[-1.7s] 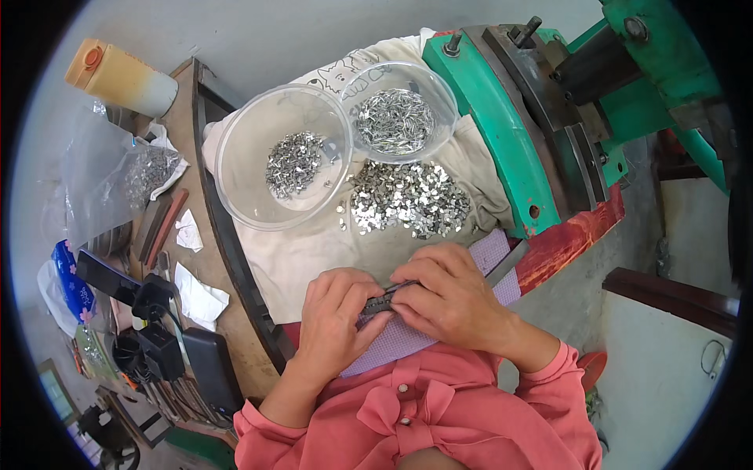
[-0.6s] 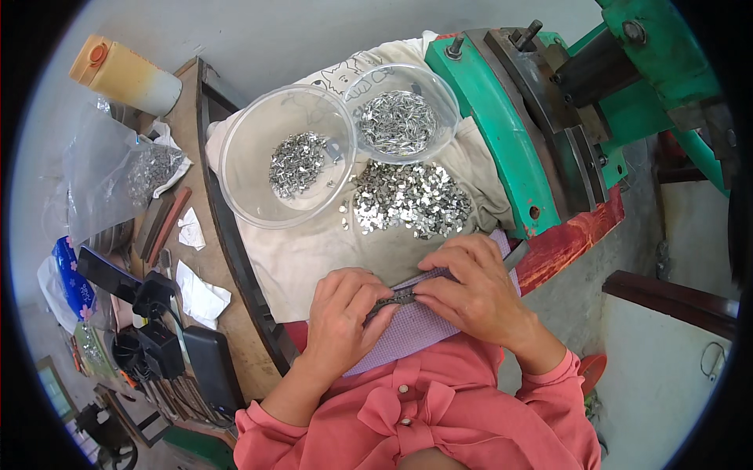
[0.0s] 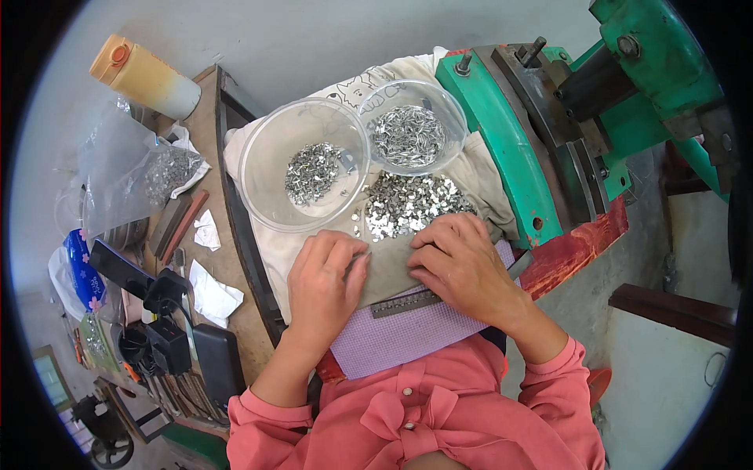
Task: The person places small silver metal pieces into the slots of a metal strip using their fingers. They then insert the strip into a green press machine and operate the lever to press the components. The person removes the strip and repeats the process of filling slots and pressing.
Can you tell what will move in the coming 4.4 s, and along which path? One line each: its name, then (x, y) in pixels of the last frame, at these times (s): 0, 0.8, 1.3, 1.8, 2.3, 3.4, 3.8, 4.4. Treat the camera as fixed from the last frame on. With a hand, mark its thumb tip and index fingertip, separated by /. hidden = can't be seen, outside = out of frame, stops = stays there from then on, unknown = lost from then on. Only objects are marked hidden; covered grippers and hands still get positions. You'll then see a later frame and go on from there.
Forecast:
slotted dark metal strip: (406, 303) (406, 303) (406, 303) (406, 303) (406, 303) (406, 303) (407, 301) (423, 297)
left hand: (359, 259)/(358, 249) (364, 264)/(368, 253) (362, 267)/(355, 260) (361, 271)/(354, 264) (359, 270)/(355, 265) (358, 275)/(354, 273) (387, 297)/(386, 290) (412, 308)/(412, 300)
right hand: (419, 273)/(423, 264) (430, 304)/(432, 294) (431, 253)/(433, 245) (426, 251)/(429, 240) (425, 255)/(423, 243) (427, 264)/(430, 254) (441, 303)/(443, 291) (437, 255)/(443, 246)

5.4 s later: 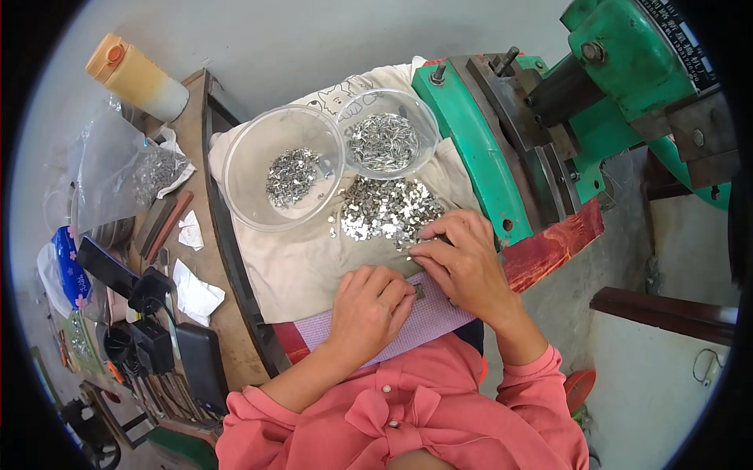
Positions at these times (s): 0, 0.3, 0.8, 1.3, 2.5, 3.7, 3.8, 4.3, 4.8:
left hand: (409, 301)/(406, 292) (398, 309)/(391, 291) (405, 307)/(403, 293) (405, 301)/(402, 295) (387, 311)/(382, 288) (363, 315)/(359, 307) (363, 316)/(359, 306) (362, 324)/(356, 301) (361, 320)/(359, 309)
right hand: (422, 261)/(422, 252) (421, 265)/(423, 254) (425, 265)/(428, 257) (428, 295)/(429, 288) (424, 299)/(419, 292) (419, 268)/(418, 262) (419, 268)/(418, 262) (426, 289)/(427, 282) (418, 301)/(417, 293)

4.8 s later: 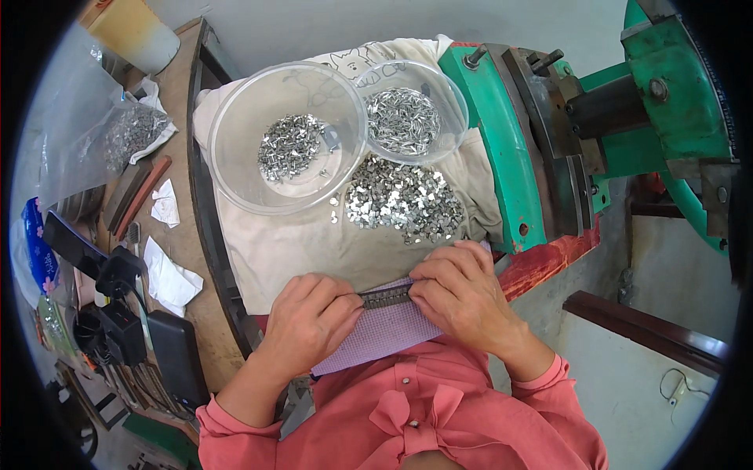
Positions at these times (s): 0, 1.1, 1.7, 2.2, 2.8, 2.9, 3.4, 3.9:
slotted dark metal strip: (384, 297) (379, 283) stops
small bunch of thin silver pins: hidden hidden hidden hidden (395, 92) (400, 86) (421, 78) (420, 92)
left hand: (353, 314)/(355, 304) (344, 305)/(343, 288) (347, 300)/(340, 275) (352, 305)/(349, 290) (336, 110)/(331, 81) (373, 90)/(367, 63) (412, 78)/(410, 68) (407, 86)/(402, 90)
right hand: (418, 299)/(420, 291) (418, 255)/(419, 241) (390, 122)/(388, 118) (374, 118)/(373, 110) (395, 87)/(395, 94) (407, 77)/(403, 83) (433, 68)/(421, 74) (427, 81)/(405, 83)

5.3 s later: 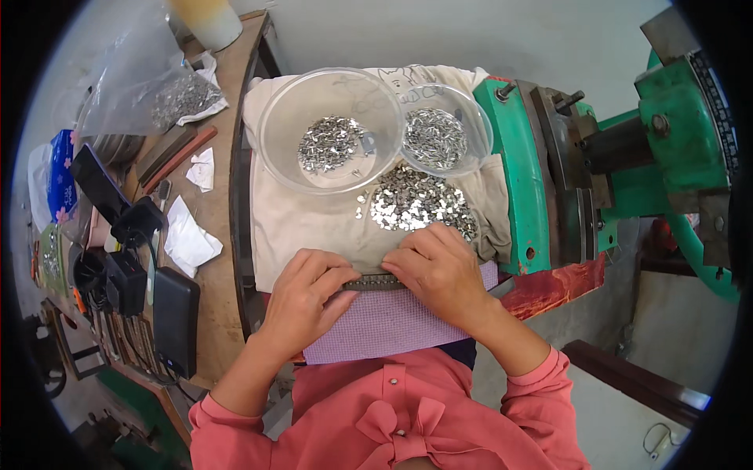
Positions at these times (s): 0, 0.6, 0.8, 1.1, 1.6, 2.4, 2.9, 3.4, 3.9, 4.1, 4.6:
left hand: (349, 299)/(353, 275) (336, 307)/(332, 284) (345, 304)/(340, 281) stops
right hand: (391, 268)/(396, 263) (374, 277)/(376, 270) (357, 283)/(360, 275) (352, 286)/(356, 275) (354, 285)/(357, 272) (365, 286)/(370, 272) (368, 285)/(374, 272) (373, 285)/(380, 272) (386, 287)/(392, 274) (387, 285)/(390, 272) (395, 287)/(402, 274)

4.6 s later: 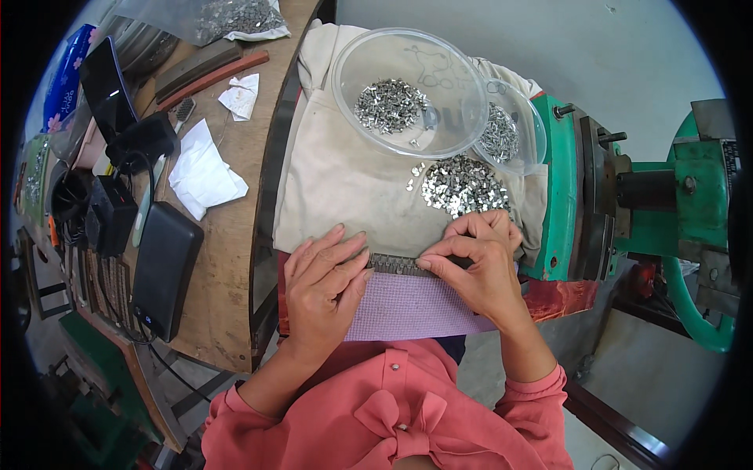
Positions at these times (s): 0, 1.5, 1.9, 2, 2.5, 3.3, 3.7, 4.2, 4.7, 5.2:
right hand: (421, 269)/(429, 257) (425, 267)/(432, 255) (432, 269)/(438, 258) (437, 269)/(443, 259) (438, 267)/(447, 257) (455, 268)/(458, 258) (460, 278)/(465, 269) (462, 288)/(469, 278) (470, 286)/(481, 272) (539, 200)/(558, 189)

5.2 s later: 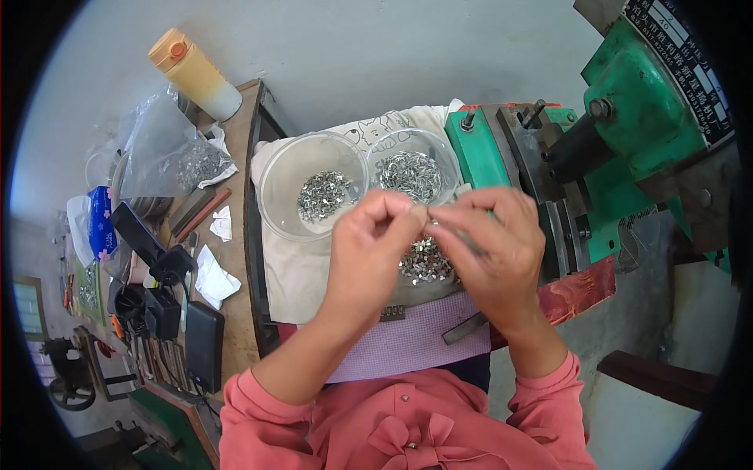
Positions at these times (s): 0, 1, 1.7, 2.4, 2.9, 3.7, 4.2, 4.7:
left hand: (418, 207)/(421, 220) (360, 243)/(361, 214) (324, 319)/(321, 311) stops
right hand: (433, 231)/(440, 215) (435, 226)/(438, 219) (378, 323)/(375, 317) (376, 320)/(373, 315) unknown

